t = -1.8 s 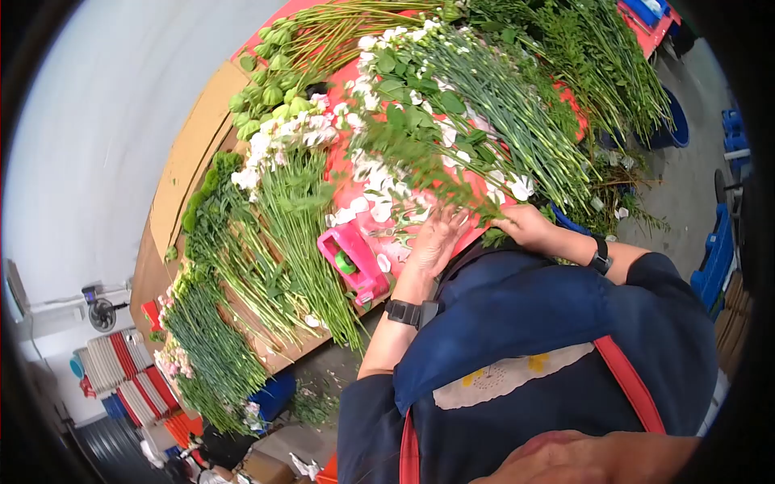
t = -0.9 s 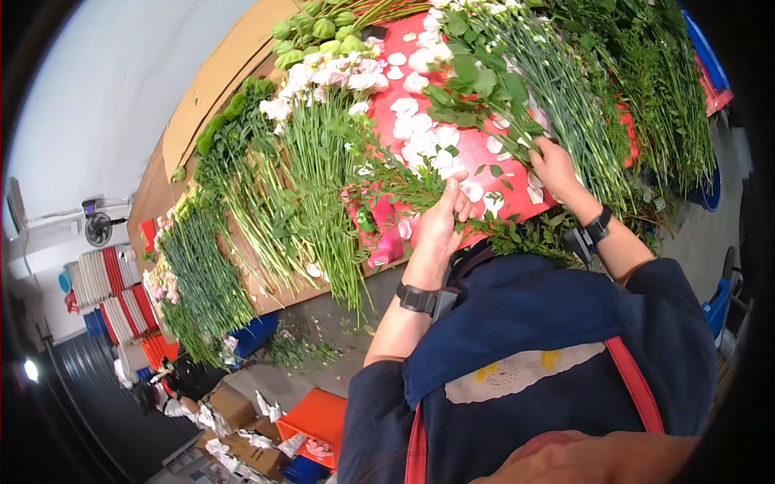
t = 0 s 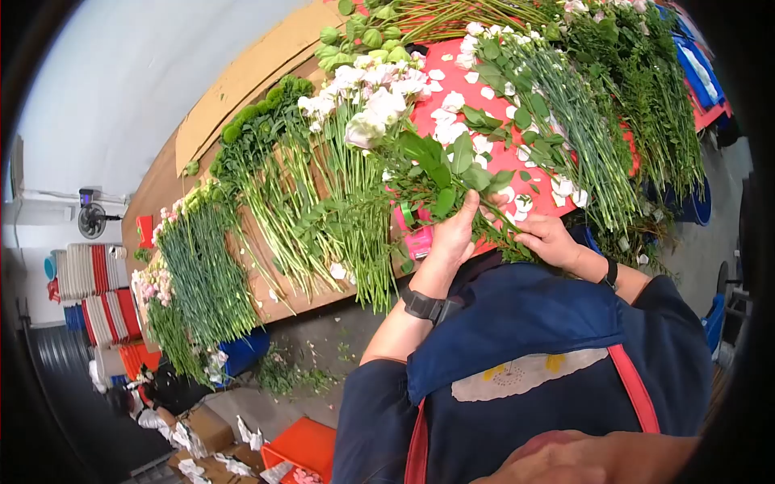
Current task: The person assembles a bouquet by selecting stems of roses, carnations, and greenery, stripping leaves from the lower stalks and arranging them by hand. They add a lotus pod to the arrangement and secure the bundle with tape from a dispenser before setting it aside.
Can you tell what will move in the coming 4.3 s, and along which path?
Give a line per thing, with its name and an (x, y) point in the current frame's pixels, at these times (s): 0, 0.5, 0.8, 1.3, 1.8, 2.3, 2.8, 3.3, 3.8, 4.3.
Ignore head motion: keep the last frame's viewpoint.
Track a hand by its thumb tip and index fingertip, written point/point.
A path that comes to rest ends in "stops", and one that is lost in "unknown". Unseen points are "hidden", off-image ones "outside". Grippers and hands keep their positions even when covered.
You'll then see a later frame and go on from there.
bouquet of greenery and pale pink flowers: (438, 188) (428, 146) (406, 149) (408, 135) (423, 113) (413, 151) (380, 293) (364, 327) (377, 287) (393, 280)
green lotus pod on a stem: hidden hidden outside outside (419, 79) (406, 147) hidden hidden hidden hidden
white budded flower stem: hidden hidden hidden hidden hidden hidden hidden (390, 289) (407, 246) (433, 200)
left hand: (474, 191)/(489, 186) (430, 130)/(457, 136) (391, 141)/(419, 143) (396, 131)/(426, 132) (433, 106)/(448, 110) (465, 136)/(471, 140) (456, 300)/(442, 234) (418, 330)/(419, 297) (437, 290)/(438, 263) (452, 271)/(454, 255)
right hand: (520, 239)/(517, 229) (577, 125)/(572, 118) (520, 2)/(526, 7) (515, 5)/(515, 9) (554, 129)/(547, 128) (542, 172)/(541, 171) (480, 278)/(467, 260) (459, 310)/(463, 303) (473, 282)/(471, 276) (494, 244)/(491, 238)

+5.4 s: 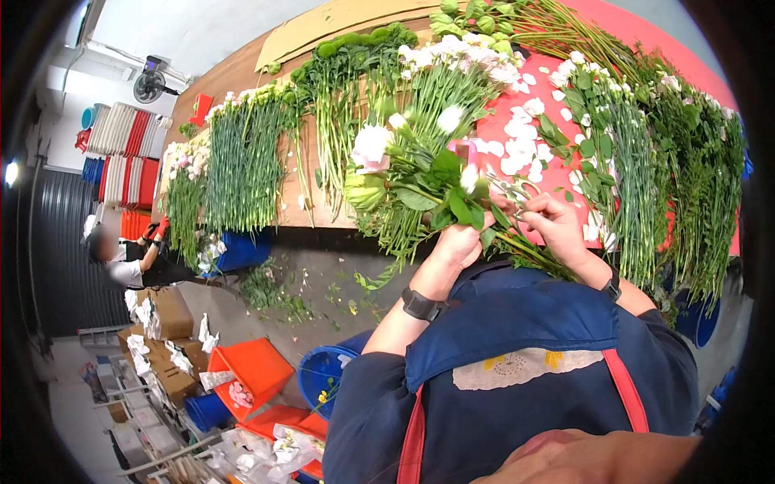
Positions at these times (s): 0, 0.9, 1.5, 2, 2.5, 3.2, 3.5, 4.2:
bouquet of greenery and pale pink flowers: (446, 200) (435, 216) (356, 285) (265, 313) (242, 273) (254, 177) (257, 170) (257, 157)
pale pink lisianthus stem: hidden hidden hidden hidden hidden (441, 105) (446, 96) (415, 65)
left hand: (497, 210)/(501, 199) (476, 206)/(480, 198) (369, 265)/(380, 259) (266, 299)/(277, 300) (243, 259)/(254, 262) (268, 167)/(274, 174) (272, 163)/(277, 170) (271, 153)/(275, 160)
right hand: (527, 214)/(527, 211) (491, 232)/(496, 231) (422, 135)/(422, 141) (439, 131)/(436, 139) (431, 134)/(439, 135) (431, 141)/(428, 144) (424, 125)/(427, 128) (399, 111)/(403, 108)

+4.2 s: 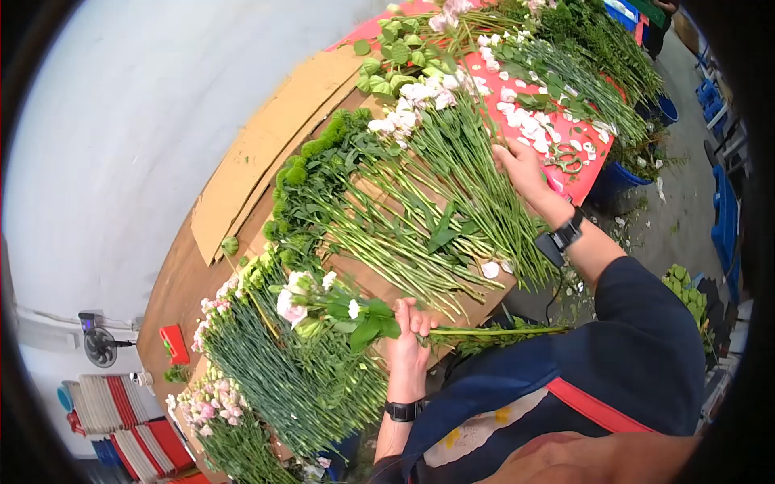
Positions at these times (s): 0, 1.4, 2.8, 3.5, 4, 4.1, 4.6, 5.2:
bouquet of greenery and pale pink flowers: (381, 322) (327, 377) (321, 459) outside outside outside outside (303, 479)
green ball dianthus stem: hidden (328, 314) (310, 454) hidden hidden hidden hidden hidden
left hand: (397, 302)/(412, 303) (344, 360)/(350, 351) (328, 450)/(338, 442) outside outside/(305, 483) outside/(304, 483) (301, 482)/(305, 479) (308, 471)/(312, 469)
right hand: (497, 147)/(491, 145) (375, 296)/(385, 292) (415, 420)/(410, 420) (288, 375)/(297, 373) (288, 386)/(299, 383) (290, 387)/(304, 385) (329, 340)/(335, 331) (351, 346)/(361, 342)

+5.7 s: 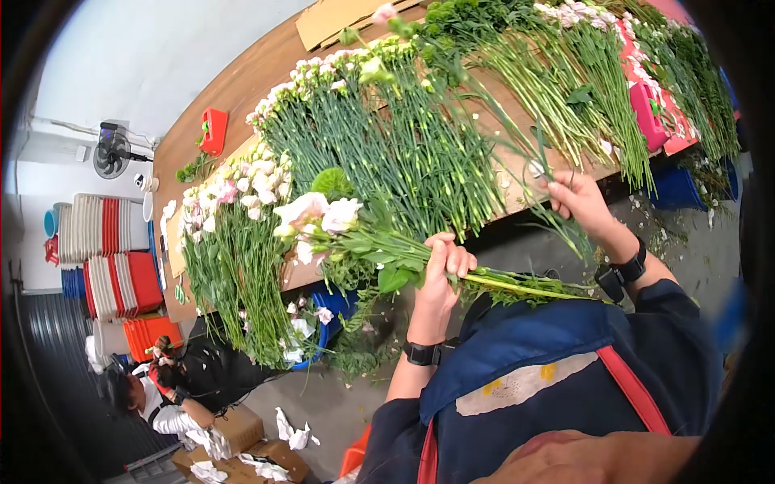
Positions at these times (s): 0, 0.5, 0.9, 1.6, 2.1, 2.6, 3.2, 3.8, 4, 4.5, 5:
bouquet of greenery and pale pink flowers: (409, 254) (468, 249) (447, 283) (402, 372) (497, 331) (653, 191) (701, 171) (671, 155) (668, 148) (690, 149) (671, 145)
pink carnation stem: (484, 109) (465, 228) hidden hidden hidden hidden hidden hidden hidden hidden hidden
left hand: (435, 242)/(451, 235) (514, 242)/(518, 226) (481, 268)/(493, 268) (409, 371)/(426, 355) (536, 326)/(549, 313) (700, 204)/(693, 213) (714, 236)/(724, 226) (675, 161)/(670, 157) (675, 151)/(667, 145) (700, 154)/(693, 150) (683, 151)/(675, 144)
right hand: (551, 187)/(541, 187) (557, 268)/(552, 259) (520, 221)/(527, 228) (470, 182)/(473, 183) (585, 252)/(559, 226) (672, 264)/(684, 223) (714, 200)/(716, 199) (667, 130)/(666, 134) (678, 122)/(676, 125) (687, 134)/(684, 121) (673, 156)/(666, 157)

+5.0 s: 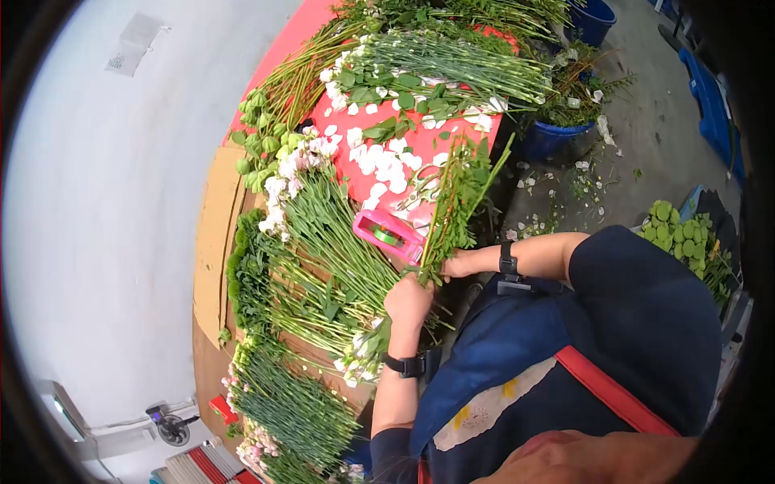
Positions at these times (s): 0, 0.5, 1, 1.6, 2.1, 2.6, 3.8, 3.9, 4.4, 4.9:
bouquet of greenery and pale pink flowers: (426, 266) (437, 251) (477, 241) (424, 179) (415, 27) (441, 14) stops
leafy greenery sprig: hidden hidden hidden hidden hidden hidden (375, 125) (368, 171) (362, 285) (384, 266)
left hand: (430, 281)/(415, 284) (450, 261)/(437, 267) (481, 227)/(501, 260) (440, 184)/(411, 180) (462, 36)/(450, 12) (462, 101)/(446, 91) (387, 123)/(393, 126) (382, 168)/(384, 170) (364, 287)/(363, 285) (388, 259)/(386, 261)
right hand: (436, 276)/(434, 279) (454, 239)/(449, 260) (484, 242)/(459, 227) (497, 175)/(481, 141) (499, 4)/outside outside (523, 36)/(523, 32) (530, 45)/(529, 42) (537, 58)/(541, 58) (551, 49)/(553, 50)

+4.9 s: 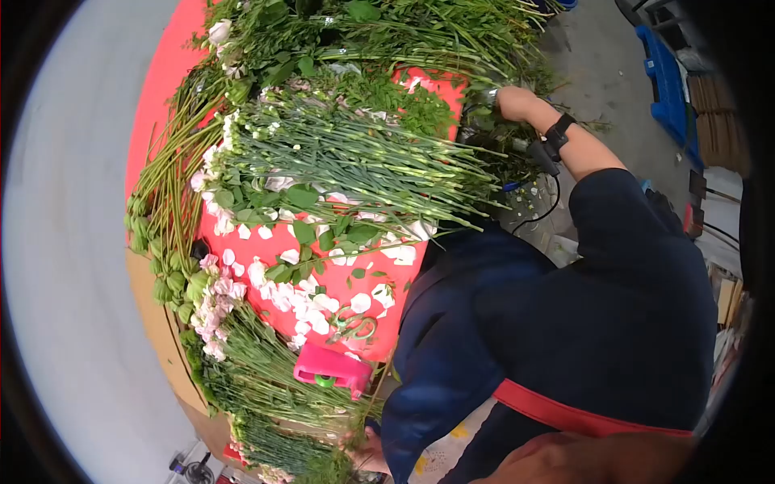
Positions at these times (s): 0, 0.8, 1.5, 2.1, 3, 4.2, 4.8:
bouquet of greenery and pale pink flowers: (337, 51) (337, 51) (331, 27) (326, 22) (322, 15) hidden hidden
leafy greenery sprig: (341, 450) (328, 435) (356, 427) (346, 410) (357, 400) (292, 381) (291, 306)
left hand: (343, 448)/(340, 438) (336, 423)/(336, 414) (357, 421)/(366, 411) (350, 404)/(356, 395) (354, 397)/(359, 385) (299, 374)/(302, 360) (300, 299)/(303, 283)
right hand: (509, 109)/(511, 110) (390, 56)/(400, 48) (344, 42)/(338, 31) (347, 44)/(342, 23) (359, 49)/(342, 43) (411, 103)/(407, 79) (422, 152)/(416, 145)

